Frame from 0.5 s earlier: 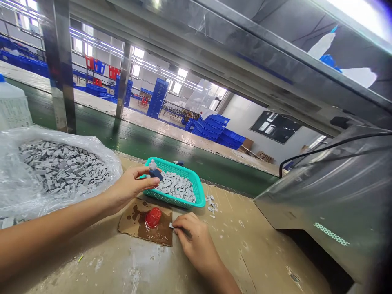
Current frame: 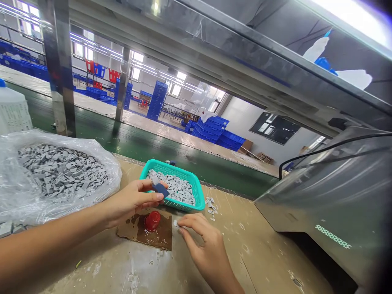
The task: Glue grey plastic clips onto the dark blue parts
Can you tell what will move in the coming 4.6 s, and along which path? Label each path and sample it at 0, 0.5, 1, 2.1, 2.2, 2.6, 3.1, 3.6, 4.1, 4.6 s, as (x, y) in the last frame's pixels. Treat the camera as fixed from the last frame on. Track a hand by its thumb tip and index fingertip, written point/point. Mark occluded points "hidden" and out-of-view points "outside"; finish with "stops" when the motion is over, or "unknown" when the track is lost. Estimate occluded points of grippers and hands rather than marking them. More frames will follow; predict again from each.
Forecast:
dark blue plastic part with grey tip: (160, 188) (160, 194) (154, 181) (161, 173) (164, 176) (191, 115) (163, 137) (106, 146) stops
dark blue plastic part with grey tip: (171, 163) (171, 163) (171, 163) (171, 163) (171, 163) (171, 163) (171, 163) (136, 131) (165, 160) (153, 187)
small grey plastic clip: (176, 223) (179, 194) (165, 184) hidden hidden hidden hidden hidden hidden hidden
small grey plastic clip: hidden hidden hidden hidden hidden hidden hidden hidden (182, 176) (170, 181)
left hand: (165, 195)/(167, 186) (167, 199)/(169, 192) (165, 193)/(163, 185) (163, 173)/(167, 182) (165, 174)/(168, 185) (163, 150)/(161, 150) (149, 157)/(148, 153) (127, 144)/(128, 141) (156, 164)/(155, 156) (177, 184)/(168, 192)
right hand: (182, 227)/(175, 228) (182, 198)/(178, 195) (170, 188)/(166, 187) (185, 178)/(179, 176) (182, 182)/(177, 178) (181, 196)/(173, 188) (182, 194)/(176, 190) (182, 196)/(175, 192) (181, 177)/(175, 175) (173, 187)/(168, 182)

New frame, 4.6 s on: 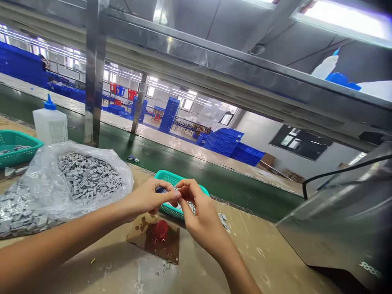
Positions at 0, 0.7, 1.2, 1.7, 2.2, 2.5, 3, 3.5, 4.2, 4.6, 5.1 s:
dark blue plastic part with grey tip: hidden hidden (185, 208) (180, 206) (182, 214) (183, 216) (178, 222) (183, 237) (185, 217) (185, 171) (154, 151)
small grey plastic clip: (177, 190) (181, 201) (179, 243) (178, 245) (178, 245) (178, 243) (184, 237) (190, 238) (189, 221) (169, 176) hidden
left hand: (183, 193)/(175, 202) (183, 195)/(173, 203) (165, 213)/(174, 195) (176, 212)/(176, 199) (177, 213)/(182, 199) (181, 214)/(185, 209) (176, 239)/(188, 224) (182, 249)/(188, 256) (194, 232)/(192, 231) (171, 179)/(172, 179) (151, 154)/(151, 157)
right hand: (179, 196)/(174, 191) (187, 202)/(178, 203) (184, 248)/(180, 251) (185, 248)/(179, 251) (186, 248)/(181, 254) (186, 246)/(181, 250) (192, 239)/(188, 241) (197, 245)/(194, 235) (195, 250)/(189, 224) (199, 234)/(197, 212) (192, 210)/(184, 208)

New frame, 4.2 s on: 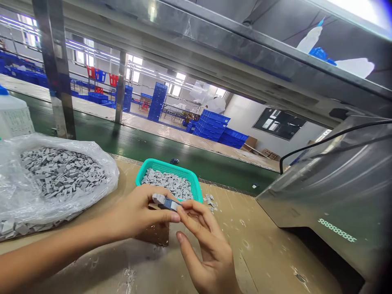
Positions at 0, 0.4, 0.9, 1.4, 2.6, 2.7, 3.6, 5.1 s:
dark blue plastic part with grey tip: (166, 203) (154, 152) (137, 137) (94, 144) stops
dark blue plastic part with grey tip: (175, 161) (175, 161) (175, 161) (160, 150) (128, 176) (129, 178) (128, 176) (161, 213)
small grey plastic clip: (175, 206) (154, 162) hidden hidden hidden hidden hidden hidden
small grey plastic clip: hidden hidden hidden hidden (175, 224) (176, 227) (167, 225) (172, 215)
left hand: (180, 216)/(179, 215) (155, 166)/(157, 166) (138, 143)/(138, 145) (161, 150)/(160, 150) (142, 175)/(145, 172) (143, 175)/(146, 172) (143, 177)/(150, 173) (163, 221)/(170, 216)
right hand: (182, 232)/(174, 209) (187, 216)/(184, 196) (182, 194)/(174, 193) (193, 183)/(187, 181) (178, 226)/(176, 226) (179, 226)/(176, 226) (171, 225)/(167, 226) (175, 219)/(173, 215)

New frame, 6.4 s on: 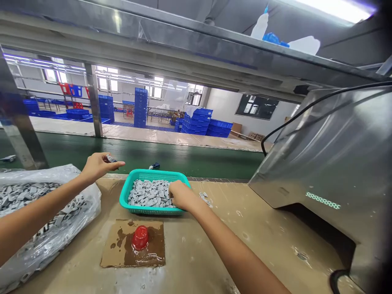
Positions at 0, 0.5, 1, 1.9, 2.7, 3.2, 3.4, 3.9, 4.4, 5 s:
dark blue plastic part with grey tip: (110, 159) hidden hidden (61, 171) stops
dark blue plastic part with grey tip: (154, 166) (154, 166) (134, 156) (115, 204) (129, 213) (129, 218) (126, 213) (132, 215) (135, 219) (152, 240)
small grey plastic clip: hidden hidden (177, 211) (162, 241) (161, 241) (160, 242) (161, 245) (157, 240) (157, 236) (164, 236)
left hand: (125, 163)/(114, 167) (136, 167)/(142, 155) (139, 159)/(140, 152) (139, 198)/(143, 187) (142, 206)/(148, 190) (142, 212)/(151, 193) (144, 215)/(149, 192) (144, 210)/(152, 190) (147, 210)/(154, 195) (154, 245)/(154, 244)
right hand: (163, 192)/(165, 193) (180, 190)/(180, 188) (175, 215)/(174, 205) (170, 240)/(160, 243) (169, 241)/(159, 246) (169, 242)/(160, 248) (170, 243)/(160, 250) (165, 238)/(157, 244) (168, 233)/(159, 240) (169, 241)/(166, 236)

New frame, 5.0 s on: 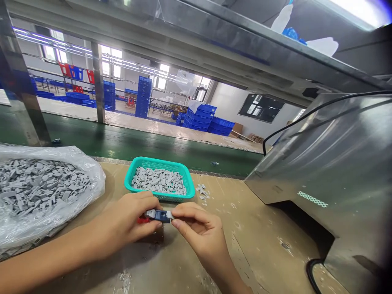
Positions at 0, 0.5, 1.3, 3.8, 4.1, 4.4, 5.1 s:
dark blue plastic part with grey tip: (161, 216) (159, 218) (173, 218) hidden (96, 130) (90, 131) (90, 131)
dark blue plastic part with grey tip: (214, 163) (214, 163) (214, 163) (214, 163) (214, 163) (214, 163) (139, 157)
left hand: (160, 222)/(159, 222) (165, 219)/(161, 222) (171, 210)/(181, 210) (127, 158)/(127, 157) (123, 158)/(122, 152) (151, 151)/(152, 147) (150, 148)/(152, 151)
right hand: (174, 219)/(172, 215) (172, 223)/(165, 218) (182, 235)/(193, 224) unknown

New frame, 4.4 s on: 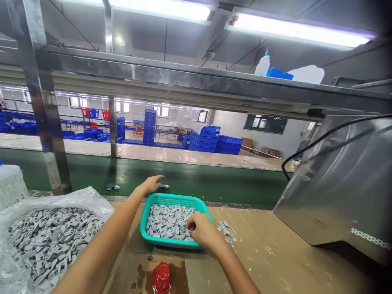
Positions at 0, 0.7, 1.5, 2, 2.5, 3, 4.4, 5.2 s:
dark blue plastic part with grey tip: (163, 186) (152, 211) (140, 265) (121, 264) (138, 263) (139, 262) (148, 289) (148, 272)
small grey plastic clip: hidden (184, 210) (184, 290) outside outside (181, 292) (172, 267) (165, 252)
left hand: (161, 185)/(161, 181) (160, 189)/(162, 190) (164, 251)/(167, 239) (150, 231)/(154, 218) (152, 256)/(160, 217) (157, 252)/(164, 232) (164, 284)/(162, 267) (168, 256)/(174, 237)
right hand: (197, 232)/(185, 231) (185, 212)/(180, 209) (194, 293)/outside outside outside outside (178, 275)/(174, 266) outside/(163, 259)

